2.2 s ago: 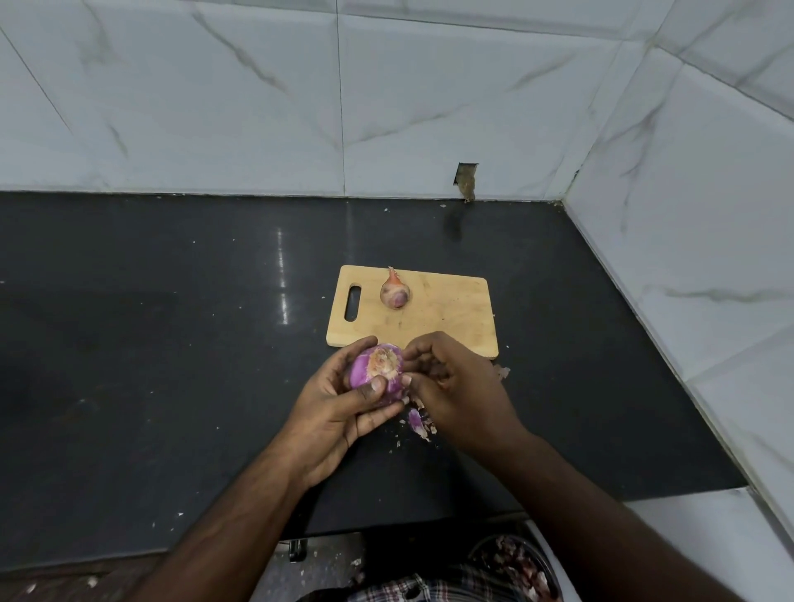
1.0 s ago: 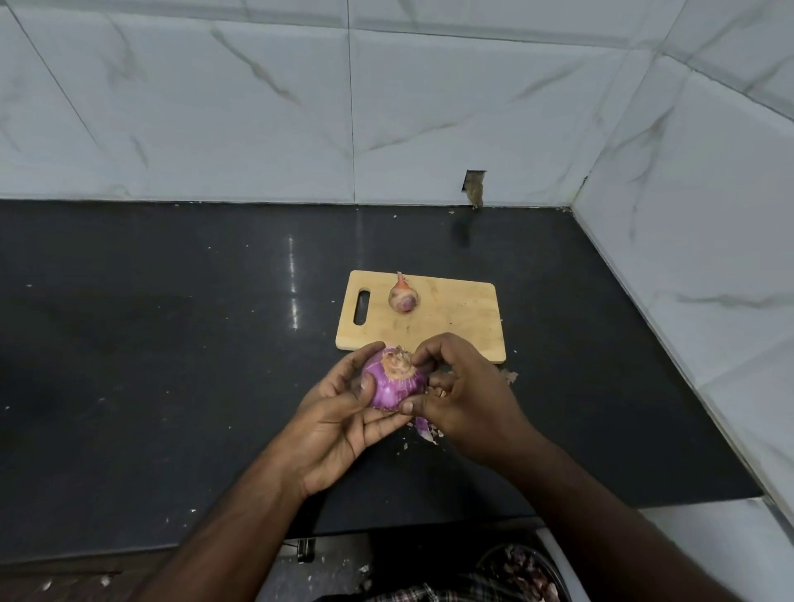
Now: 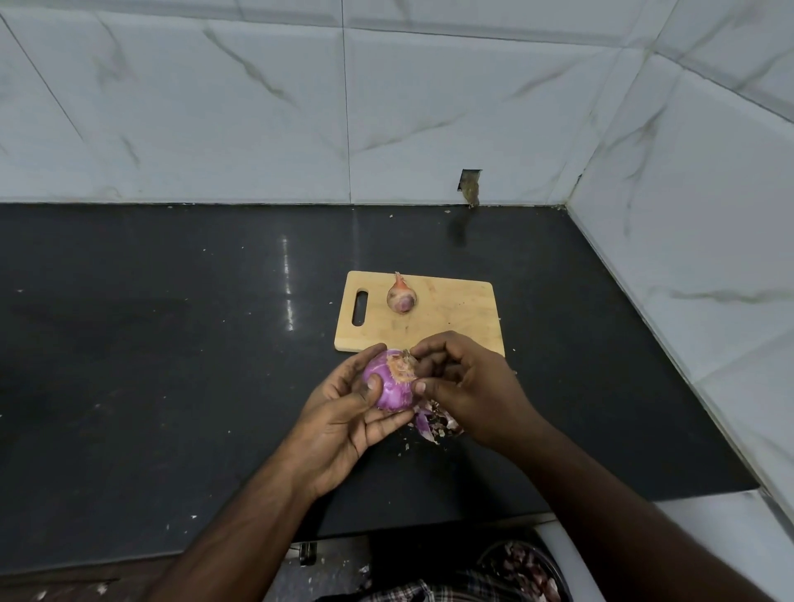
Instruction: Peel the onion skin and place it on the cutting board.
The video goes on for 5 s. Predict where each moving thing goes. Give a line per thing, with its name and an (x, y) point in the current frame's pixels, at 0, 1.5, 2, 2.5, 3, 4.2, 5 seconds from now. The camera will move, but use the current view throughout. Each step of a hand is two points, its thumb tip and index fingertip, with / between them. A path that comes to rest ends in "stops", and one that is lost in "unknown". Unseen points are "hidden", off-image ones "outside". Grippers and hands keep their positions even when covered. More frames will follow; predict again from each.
large purple onion: (391, 380) (367, 359) (383, 370) (375, 363) (372, 366) (401, 365) (403, 365)
left hand: (386, 381)/(391, 353) (337, 348)/(378, 356) (357, 354)/(395, 365) (352, 354)/(396, 366) (349, 352)/(392, 366) (380, 363)/(404, 359) (389, 366)/(399, 362)
right hand: (419, 384)/(411, 356) (440, 400)/(418, 386) (400, 396)/(401, 349) (416, 390)/(421, 366) (448, 351)/(448, 337) (408, 379)/(426, 356) (416, 379)/(429, 355)

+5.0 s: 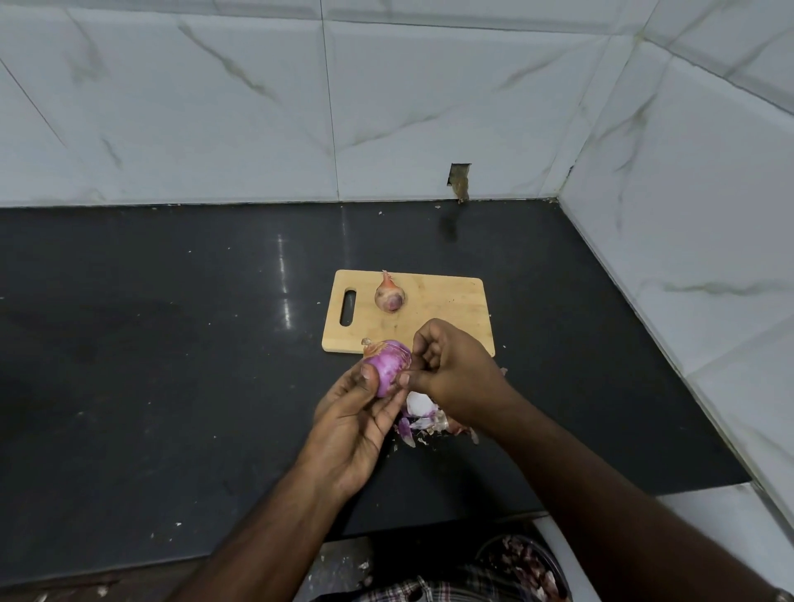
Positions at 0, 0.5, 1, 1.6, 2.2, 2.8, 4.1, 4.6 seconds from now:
large purple onion: (388, 366) (384, 358) (380, 361) (377, 367) (371, 365) (356, 363) (372, 363) (368, 363)
left hand: (373, 368)/(386, 363) (360, 348)/(399, 356) (355, 355)/(390, 361) (376, 373)/(371, 351) (385, 381)/(363, 342) (364, 371)/(351, 347) (382, 368)/(366, 337) (375, 363)/(365, 344)
right hand: (402, 380)/(414, 355) (419, 371)/(431, 352) (424, 352)/(425, 334) (407, 372)/(403, 348) (395, 376)/(390, 351) (394, 383)/(379, 367) (382, 388)/(389, 356) (384, 388)/(392, 360)

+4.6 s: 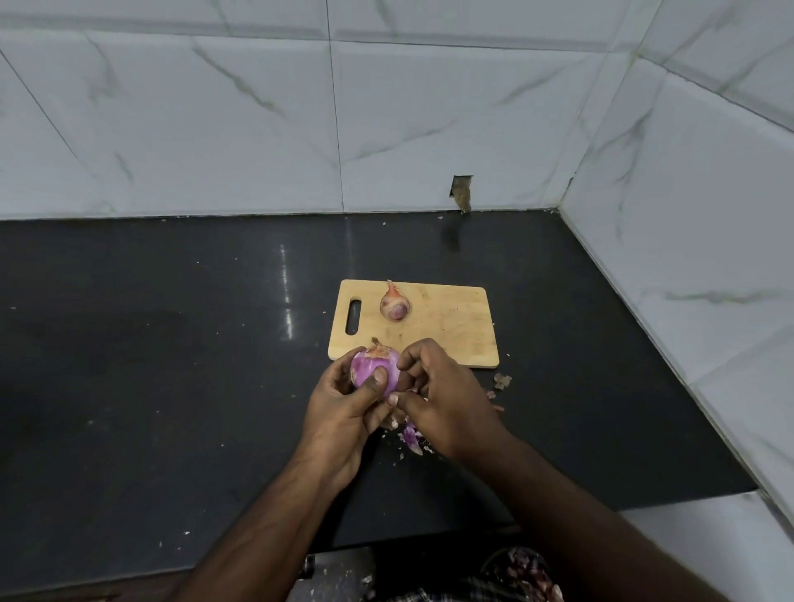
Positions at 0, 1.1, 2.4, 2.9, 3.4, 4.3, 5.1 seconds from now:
large purple onion: (375, 371) (386, 377) (433, 374) (395, 354) (355, 337) (393, 371) (371, 356)
left hand: (382, 371)/(372, 352) (380, 393)/(377, 363) (430, 372)/(430, 363) (389, 353)/(395, 351) (331, 331)/(356, 337) (369, 361)/(395, 369) (350, 353)/(381, 361)
right hand: (391, 396)/(398, 368) (396, 392)/(403, 346) (448, 380)/(450, 364) (405, 377)/(407, 361) (431, 400)/(426, 386) (398, 391)/(401, 356) (421, 403)/(421, 361)

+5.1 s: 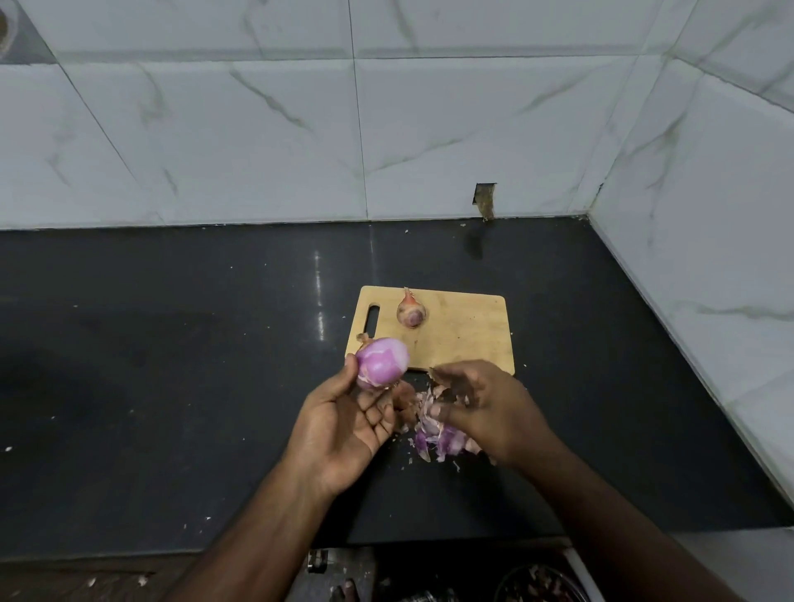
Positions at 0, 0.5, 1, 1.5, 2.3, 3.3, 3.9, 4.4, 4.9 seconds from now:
large purple onion: (381, 361) (398, 374) (383, 362) (382, 366) (386, 393) (374, 379) (387, 393) (360, 375) (381, 385)
left hand: (359, 358)/(391, 367) (387, 366)/(389, 364) (370, 354)/(387, 359) (373, 353)/(390, 358) (380, 357)/(397, 371) (357, 351)/(403, 377) (375, 357)/(408, 384) (339, 336)/(386, 383) (360, 351)/(412, 389)
right hand: (427, 410)/(430, 369) (400, 388)/(410, 356) (413, 393)/(412, 383) (422, 398)/(423, 355) (390, 415)/(397, 375) (416, 409)/(413, 391) (406, 404)/(405, 382) (426, 401)/(421, 394) (401, 381)/(391, 370)

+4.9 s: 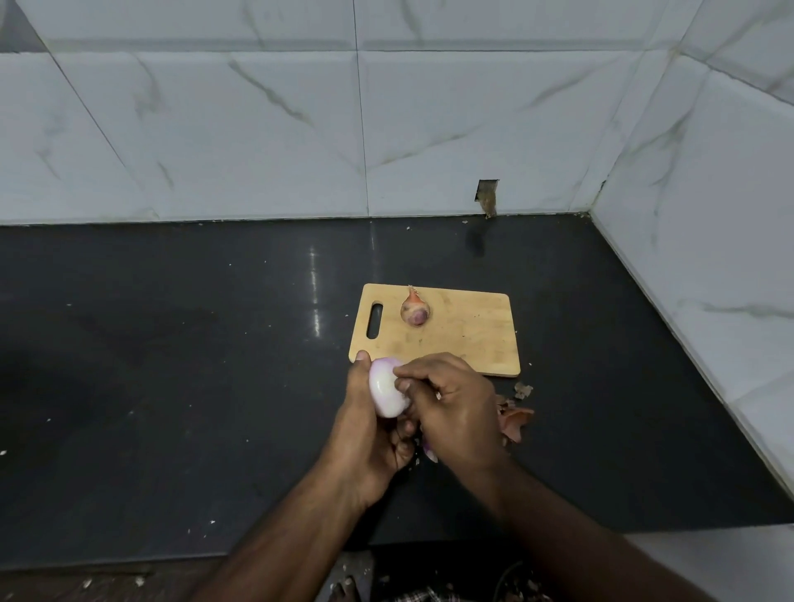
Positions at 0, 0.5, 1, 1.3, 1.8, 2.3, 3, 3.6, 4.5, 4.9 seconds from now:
large purple onion: (390, 386) (394, 388) (398, 393) (392, 391) (395, 390) (417, 419) (426, 414) (430, 419) (425, 402) (419, 405)
left hand: (368, 351)/(421, 390) (368, 353)/(422, 392) (379, 360)/(421, 392) (377, 357)/(399, 375) (404, 379)/(402, 368) (448, 470)/(431, 385) (451, 438)/(446, 371) (434, 459)/(430, 345) (440, 449)/(414, 338) (429, 453)/(408, 340)
right hand: (409, 381)/(400, 370) (437, 389)/(428, 377) (421, 395)/(419, 399) (412, 397)/(408, 400) (455, 370)/(436, 387) (432, 316)/(427, 330) (408, 324)/(408, 310) (436, 315)/(427, 316) (446, 312)/(433, 302) (445, 324)/(434, 329)

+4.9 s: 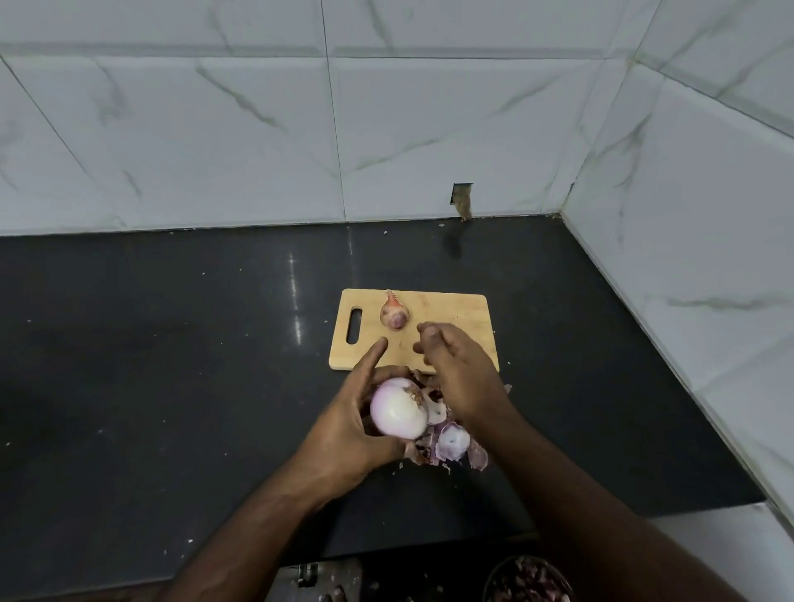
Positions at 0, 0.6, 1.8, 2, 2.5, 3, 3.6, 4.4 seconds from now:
large purple onion: (399, 408) (395, 399) (388, 405) (391, 408) (383, 401) (388, 405) (386, 403) (376, 400)
left hand: (410, 457)/(387, 345) (402, 428)/(403, 347) (395, 432)/(403, 363) (396, 434)/(405, 366) (395, 431)/(393, 355) (393, 433)/(406, 363) (395, 430)/(401, 361) (391, 439)/(382, 363)
right hand: (422, 327)/(412, 332) (423, 366)/(412, 386) (411, 396)/(406, 376) (413, 396)/(411, 376) (409, 394)/(404, 368) (409, 396)/(405, 375) (410, 399)/(401, 384) (417, 393)/(416, 402)

